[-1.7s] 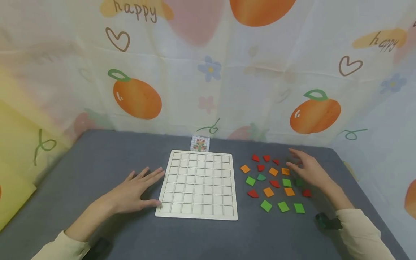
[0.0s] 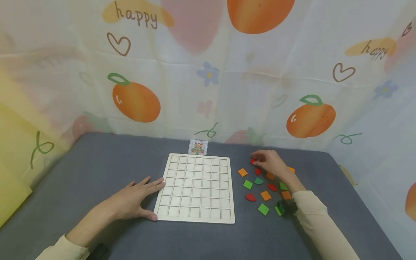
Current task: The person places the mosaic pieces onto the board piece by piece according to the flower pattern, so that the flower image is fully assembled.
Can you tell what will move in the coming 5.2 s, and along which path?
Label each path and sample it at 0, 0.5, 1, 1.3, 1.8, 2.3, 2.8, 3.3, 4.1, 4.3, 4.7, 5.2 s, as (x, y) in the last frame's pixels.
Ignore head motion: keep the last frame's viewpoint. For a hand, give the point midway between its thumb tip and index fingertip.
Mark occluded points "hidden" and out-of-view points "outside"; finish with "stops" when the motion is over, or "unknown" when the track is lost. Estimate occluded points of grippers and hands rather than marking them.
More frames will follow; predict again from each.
red quarter-circle mosaic piece: (253, 161) (252, 160) (249, 160) (245, 160) (236, 160) (227, 163) (215, 166) (208, 168) stops
right hand: (248, 159) (247, 160) (242, 158) (239, 156) (230, 157) (222, 158) (209, 160) (201, 162) (200, 164) (200, 164) (201, 165) (217, 160)

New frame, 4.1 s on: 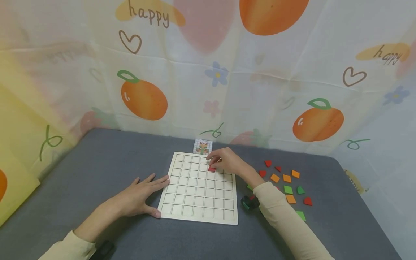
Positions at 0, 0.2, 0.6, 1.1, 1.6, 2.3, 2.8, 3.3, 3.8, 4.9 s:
red triangle mosaic piece: (278, 168) (278, 168) (278, 168) (278, 168) (278, 168) (278, 168) (279, 167) (278, 166) (270, 160) (237, 160)
right hand: (204, 164) (205, 164) (205, 165) (222, 161) (248, 159) (273, 163) (273, 166) (273, 165) (263, 161) (231, 159)

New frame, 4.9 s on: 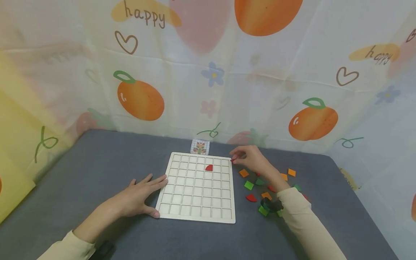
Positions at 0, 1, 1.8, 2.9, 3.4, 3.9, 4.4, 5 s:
red triangle mosaic piece: (233, 160) (209, 163) (201, 165) stops
right hand: (228, 158) (205, 161) (195, 162) (195, 163) (195, 162) (208, 156) (237, 155) (259, 159)

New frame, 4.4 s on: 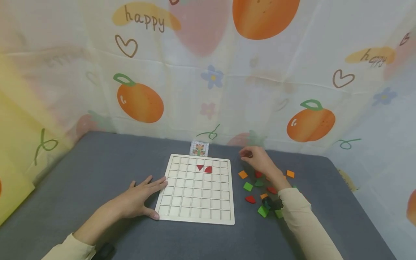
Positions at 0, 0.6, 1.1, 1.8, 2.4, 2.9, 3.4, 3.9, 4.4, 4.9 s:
red quarter-circle mosaic piece: (264, 164) (264, 164) (262, 164) (254, 163) (240, 162) (227, 161) (216, 163) (206, 164) (203, 164) (202, 164)
right hand: (236, 156) (258, 160) (257, 161) (248, 159) (233, 157) (221, 158) (210, 159) (200, 160) (197, 160) (196, 161)

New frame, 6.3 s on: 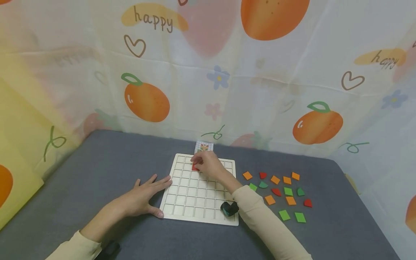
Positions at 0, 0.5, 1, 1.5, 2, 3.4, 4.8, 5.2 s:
orange square mosaic piece: (248, 176) (248, 176) (248, 176) (248, 176) (248, 176) (234, 172) (204, 175) (204, 175)
right hand: (189, 163) (191, 161) (213, 161) (232, 165) (242, 173) (228, 167) (199, 171) (199, 171)

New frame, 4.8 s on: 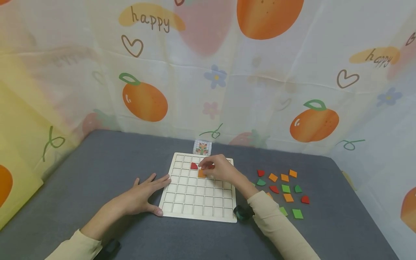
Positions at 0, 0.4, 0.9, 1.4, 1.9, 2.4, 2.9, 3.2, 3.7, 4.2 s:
right hand: (197, 170) (197, 170) (197, 170) (197, 170) (211, 167) (235, 164) (260, 167) (267, 171) (267, 174) (266, 170)

